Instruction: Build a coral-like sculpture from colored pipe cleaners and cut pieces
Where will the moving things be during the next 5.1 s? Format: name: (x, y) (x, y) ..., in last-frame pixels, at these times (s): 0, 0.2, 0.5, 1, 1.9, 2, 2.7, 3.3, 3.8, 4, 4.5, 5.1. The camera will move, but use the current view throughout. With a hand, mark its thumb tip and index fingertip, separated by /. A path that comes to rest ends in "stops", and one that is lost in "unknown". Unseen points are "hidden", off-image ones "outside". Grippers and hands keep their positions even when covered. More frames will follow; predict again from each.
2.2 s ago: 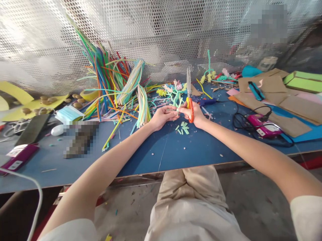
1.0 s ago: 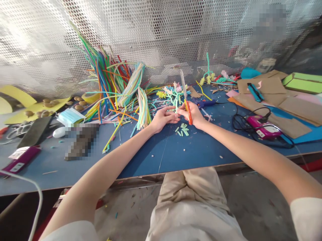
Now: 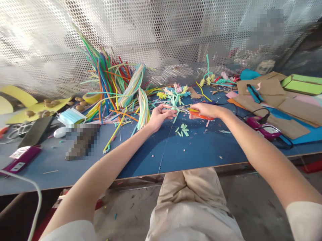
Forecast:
orange and yellow scissors: (190, 112) (190, 111) (190, 112) (188, 113) (187, 113) (187, 113) (189, 112) (192, 99) (187, 98) stops
left hand: (175, 112)/(170, 109) (176, 112)/(171, 107) (175, 112)/(172, 107) (176, 113)/(172, 102) (177, 115)/(172, 100) (177, 115)/(172, 101) (178, 116)/(173, 103) (177, 122)/(178, 119) (177, 117)/(180, 112) (179, 121)/(182, 113) (177, 120)/(176, 121) (176, 114)/(173, 115)
right hand: (189, 121)/(192, 117) (189, 119)/(191, 118) (189, 120)/(191, 118) (189, 122)/(192, 119) (187, 121)/(191, 119) (187, 122)/(191, 119) (187, 121)/(193, 116) (186, 109)/(194, 105) (181, 108)/(186, 107) (180, 110)/(184, 107) (181, 109)/(187, 106) (180, 108)/(187, 106)

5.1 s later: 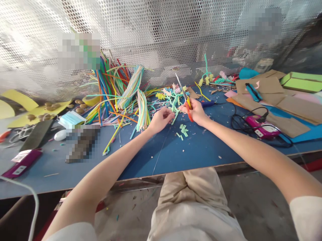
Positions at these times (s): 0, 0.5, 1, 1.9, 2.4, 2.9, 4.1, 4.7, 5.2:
orange and yellow scissors: (185, 99) (182, 103) (182, 103) (190, 108) (190, 107) (187, 112) (193, 96) (193, 97) (202, 92)
short mint green pipe cleaner: (177, 114) (177, 113) (177, 114) (170, 108) (169, 106) (171, 111) hidden hidden hidden
left hand: (175, 114)/(172, 116) (178, 116)/(176, 113) (177, 117)/(177, 114) (172, 109)/(171, 109) (171, 108)/(170, 110) (174, 111)/(173, 113) (155, 110)/(155, 108) (145, 113)/(146, 113) (170, 115)/(167, 96)
right hand: (179, 109)/(185, 106) (177, 113)/(183, 109) (176, 113)/(183, 109) (189, 116)/(198, 109) (189, 115)/(198, 109) (185, 121)/(191, 117) (194, 101)/(199, 99) (193, 103)/(198, 100) (203, 97)/(208, 95)

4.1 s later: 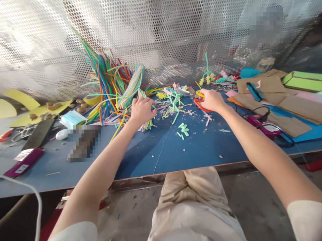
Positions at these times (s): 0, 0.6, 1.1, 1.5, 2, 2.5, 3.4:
orange and yellow scissors: (194, 96) (194, 97) (203, 92) (203, 95) stops
left hand: (156, 110)/(156, 107) (146, 112)/(146, 113) (171, 114)/(168, 95) (185, 139)/(192, 126) (185, 133)/(192, 136) (187, 137)/(194, 130) (121, 86)/(123, 87)
right hand: (195, 101)/(200, 98) (194, 102)/(199, 99) (204, 96)/(209, 94) (204, 98)/(210, 99) stops

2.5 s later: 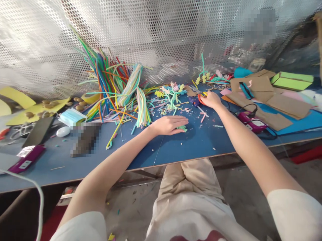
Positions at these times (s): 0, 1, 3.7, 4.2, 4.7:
folded bundle of mint and pastel pipe cleaners: (130, 85) (130, 85) (129, 78) (132, 84) (135, 89)
left hand: (184, 131)/(190, 125) (121, 84)/(122, 85) (123, 81)/(124, 82) unknown

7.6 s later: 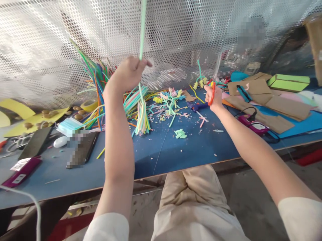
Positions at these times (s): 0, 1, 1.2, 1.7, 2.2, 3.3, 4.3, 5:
orange and yellow scissors: hidden (184, 99) (191, 98) (190, 97) (188, 98) (188, 98) (185, 102) (193, 115)
long mint green pipe cleaner: (142, 44) (162, 97) (190, 78) (192, 82) (187, 83) (191, 76) (151, 87) (161, 85)
left hand: (150, 61)/(152, 68) (179, 122)/(177, 119) (182, 128)/(181, 126) (182, 132)/(181, 132) (179, 127)/(179, 128) (173, 114)/(173, 115) (167, 111)/(167, 111) (168, 112)/(168, 113)

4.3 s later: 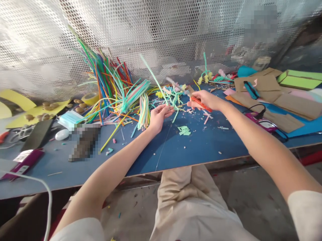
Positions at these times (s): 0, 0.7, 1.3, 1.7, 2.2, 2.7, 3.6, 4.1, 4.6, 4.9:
orange and yellow scissors: (190, 96) (197, 111) (192, 113) (189, 114) (189, 114) (189, 114) (192, 109) (189, 111) (191, 103) (194, 96)
long mint green pipe cleaner: (154, 79) (166, 77) (197, 75) (212, 74) (206, 82) (205, 81) (190, 98) stops
left hand: (171, 106)/(170, 106) (172, 107)/(171, 108) (178, 112)/(177, 113) (179, 113)/(178, 114) (180, 114)/(179, 116) (181, 115)/(181, 115) (181, 114)/(181, 114) (183, 121)/(182, 115) (178, 113)/(178, 108) (181, 116)/(181, 111)
right hand: (185, 107)/(192, 105) (196, 118)/(203, 114) (190, 122)/(196, 118) (187, 123)/(193, 118) (187, 123)/(192, 118) (188, 122)/(194, 116) (192, 115)/(198, 111) (190, 118)/(194, 114) (192, 110)/(195, 106) (193, 104)/(197, 102)

